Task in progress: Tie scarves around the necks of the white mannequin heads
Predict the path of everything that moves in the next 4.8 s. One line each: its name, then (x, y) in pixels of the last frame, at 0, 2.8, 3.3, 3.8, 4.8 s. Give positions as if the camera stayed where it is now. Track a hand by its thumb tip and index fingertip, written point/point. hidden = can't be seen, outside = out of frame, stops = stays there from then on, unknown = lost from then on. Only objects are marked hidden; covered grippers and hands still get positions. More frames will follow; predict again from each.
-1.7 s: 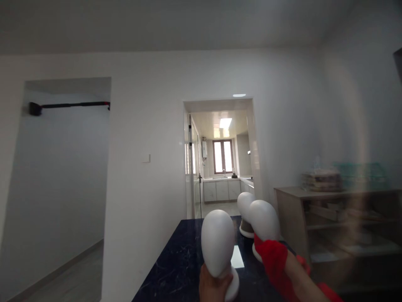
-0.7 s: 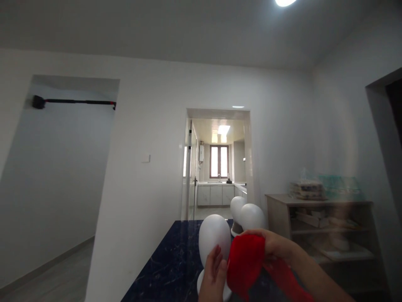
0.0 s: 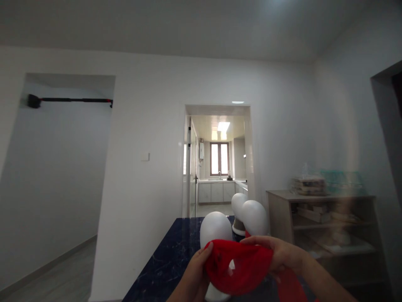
red scarf: (242, 265) (226, 279) (215, 281) (214, 279) (214, 287)
right hand: (271, 273)/(245, 243) (239, 285)/(236, 285) unknown

